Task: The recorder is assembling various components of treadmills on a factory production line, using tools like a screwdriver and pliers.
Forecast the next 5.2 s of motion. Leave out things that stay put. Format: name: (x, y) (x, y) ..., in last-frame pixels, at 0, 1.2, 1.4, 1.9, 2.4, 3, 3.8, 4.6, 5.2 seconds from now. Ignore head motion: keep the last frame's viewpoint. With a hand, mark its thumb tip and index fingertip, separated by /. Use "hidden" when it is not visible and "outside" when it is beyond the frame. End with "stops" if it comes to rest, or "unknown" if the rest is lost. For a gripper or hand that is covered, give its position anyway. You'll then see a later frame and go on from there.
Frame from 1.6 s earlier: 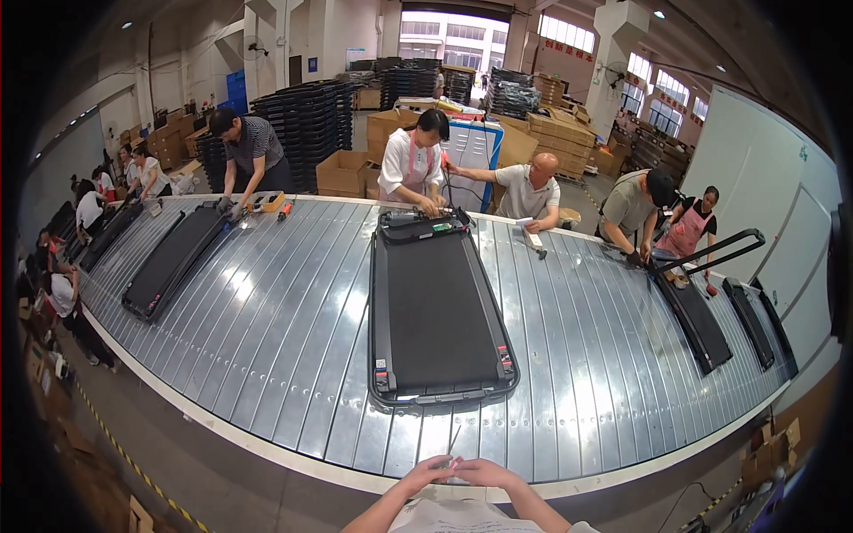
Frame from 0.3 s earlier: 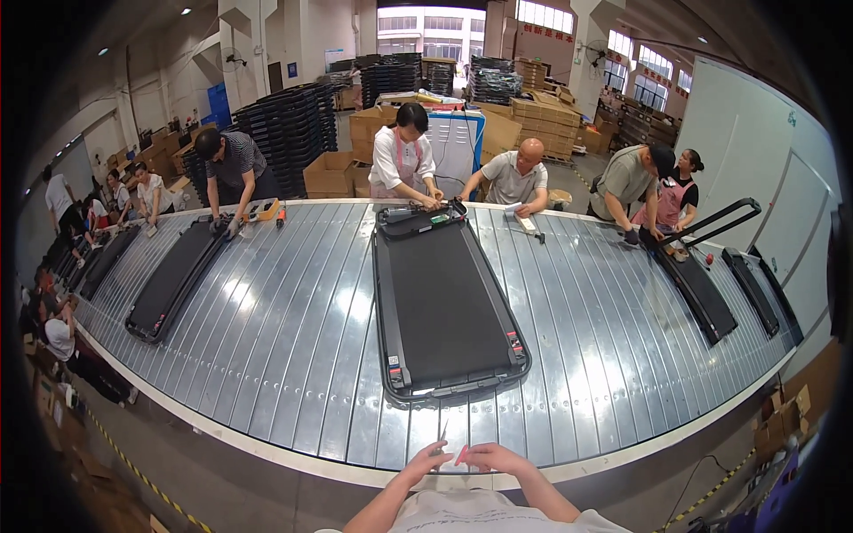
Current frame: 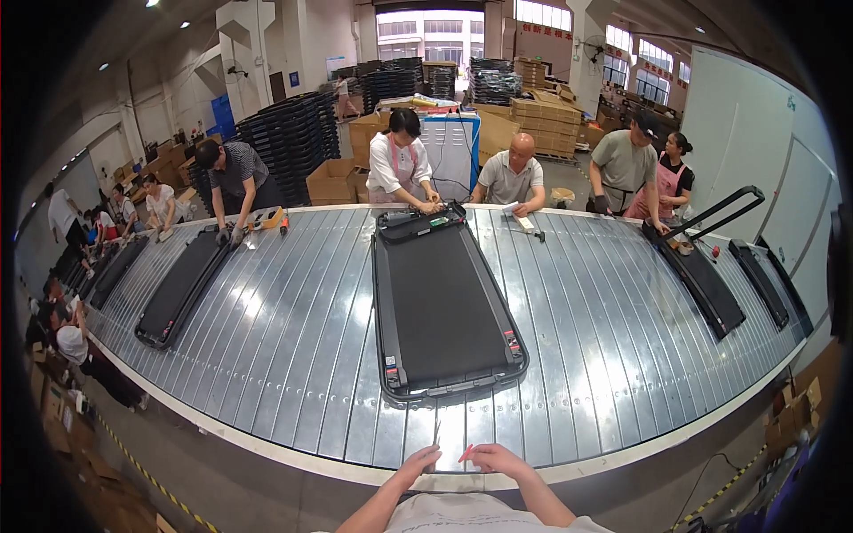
black treadmill folding handlebar with console: (457, 390) (457, 390) (457, 390) (457, 390) (457, 390) (465, 383) (476, 380) (416, 414) (423, 413)
red safety key with cord and clip: (468, 453) (486, 451) (460, 438) (434, 432) (456, 445) (499, 460) (472, 513) (433, 438) (465, 428)
yellow and black T-handle hex driver: (435, 442) (409, 419) (402, 413) (395, 393) (404, 391) (404, 359) (402, 365) (343, 399) (343, 398)
left hand: (437, 452)/(438, 447) (408, 425)/(416, 422) (405, 421)/(412, 416) (400, 403)/(405, 396) (406, 402)/(409, 391) (421, 377)/(419, 363) (399, 382)/(401, 378) (341, 417)/(351, 411) (349, 420)/(357, 413)
right hand: (469, 456)/(465, 459) (490, 450)/(484, 455) (465, 438)/(462, 444) (442, 431)/(440, 437) (465, 441)/(459, 445) (511, 451)/(506, 450) (482, 508)/(478, 505) (444, 432)/(440, 428) (479, 424)/(474, 419)

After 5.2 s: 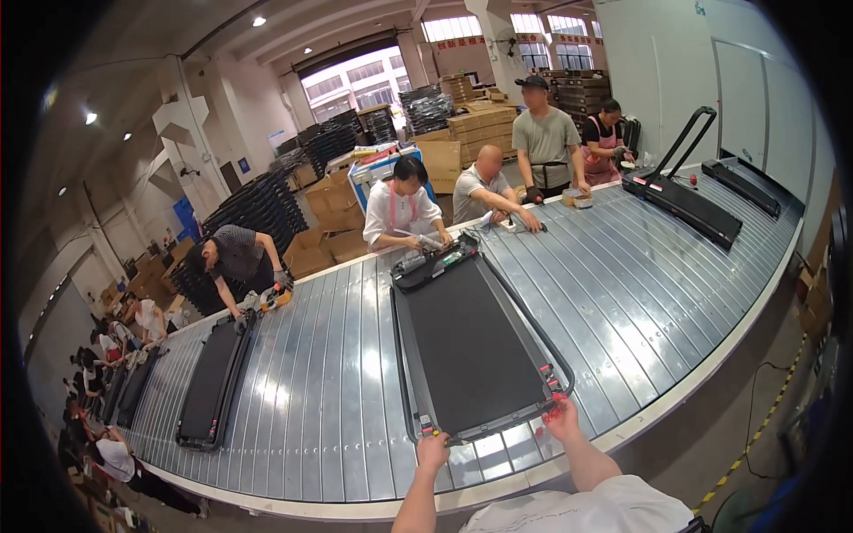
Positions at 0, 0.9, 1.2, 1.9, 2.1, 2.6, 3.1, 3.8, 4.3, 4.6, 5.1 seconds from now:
black treadmill folding handlebar with console: (497, 425) (500, 427) (500, 427) (500, 426) (502, 413) (500, 420) (504, 422) (481, 243) (476, 213) (490, 214) (505, 211)
red safety key with cord and clip: (552, 408) (549, 413) (549, 415) (550, 417) (552, 404) (550, 417) (558, 414) (540, 287) (452, 268) (457, 260) (465, 263)
yellow and black T-handle hex driver: (431, 428) (434, 432) (434, 431) (435, 432) (438, 422) (435, 431) (436, 430) (337, 244) (324, 212) (339, 223) (358, 222)
left hand: (443, 446)/(448, 437) (443, 447)/(449, 439) (444, 447)/(448, 438) (445, 450)/(450, 440) (447, 441)/(452, 431) (446, 453)/(449, 442) (446, 450)/(449, 441) (361, 278)/(362, 261) (348, 245)/(348, 228) (359, 246)/(357, 235) (380, 257)/(372, 234)
right hand: (563, 400)/(557, 397) (560, 403)/(553, 402) (558, 403)/(553, 403) (558, 404)/(554, 404) (560, 392)/(556, 393) (560, 405)/(554, 406) (567, 404)/(561, 405) (547, 285)/(535, 278) (451, 236)/(440, 239) (467, 233)/(448, 237) (476, 238)/(452, 242)

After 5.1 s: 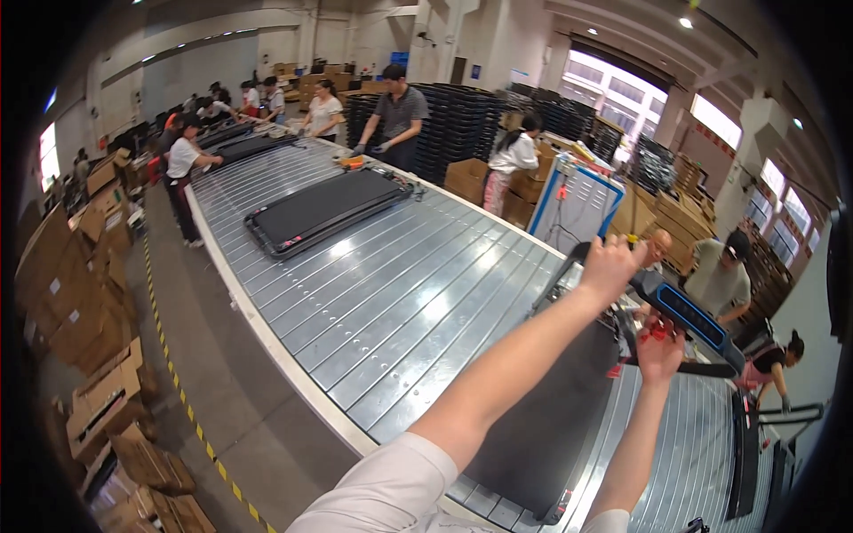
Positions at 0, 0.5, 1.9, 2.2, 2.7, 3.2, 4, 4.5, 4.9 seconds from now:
black treadmill folding handlebar with console: (688, 316) (706, 330) (711, 254) (713, 257) (711, 271) (719, 236) (720, 230) (725, 246) (725, 246)
red safety key with cord and clip: (656, 330) (676, 344) (707, 292) stops
yellow and black T-handle hex driver: (633, 227) (653, 250) (507, 416) (522, 415) (533, 416) (576, 445) (569, 417) (573, 466) (613, 525)
left hand: (623, 267)/(634, 245) (648, 286)/(650, 269) (499, 420)/(514, 415) (515, 414)/(526, 413) (527, 413)/(531, 415) (573, 445)/(576, 440) (565, 416)/(564, 416) (568, 470)/(569, 461) (602, 532)/(622, 507)
right hand: (681, 323)/(669, 310) (696, 338)/(685, 332) (725, 241)/(730, 244) (730, 241)/(732, 243) (713, 250)/(724, 254) (737, 259)/(747, 259) (718, 241)/(724, 241) (672, 414)/(670, 408) (608, 530)/(612, 511)

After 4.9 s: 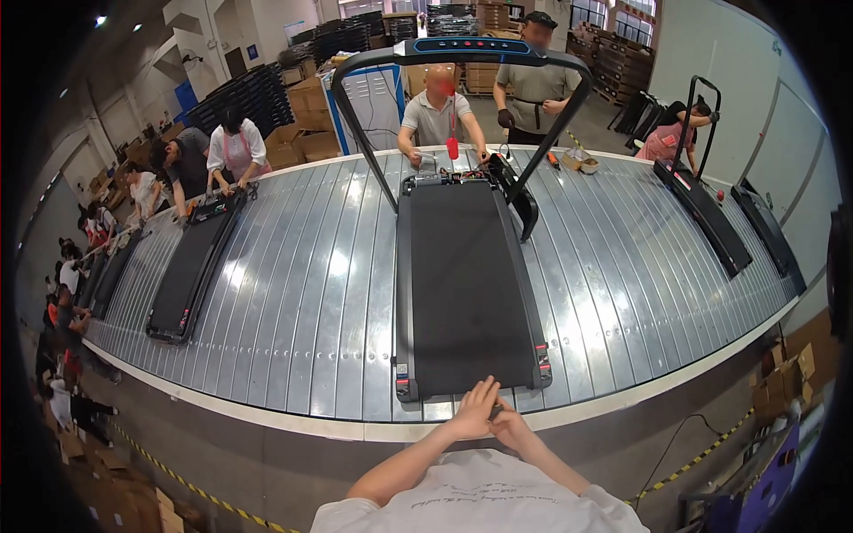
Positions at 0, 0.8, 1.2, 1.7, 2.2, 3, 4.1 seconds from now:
black treadmill folding handlebar with console: (471, 48) (493, 46) (492, 29) (503, 26) (500, 32) (498, 28) (499, 25)
yellow and black T-handle hex driver: (498, 408) (614, 446) (623, 420) (583, 428) (585, 407) (602, 384) (606, 383)
left hand: (492, 420)/(496, 384) (586, 49)/(591, 25) (612, 65)/(613, 51) (571, 74)/(564, 56) (564, 69)/(560, 53) (575, 75)/(586, 64) (582, 84)/(590, 73)
right hand: (493, 418)/(487, 393) (615, 444)/(611, 439) (621, 424)/(619, 427) (581, 434)/(579, 431) (579, 418)/(579, 415) (600, 399)/(601, 394) (612, 395)/(615, 393)

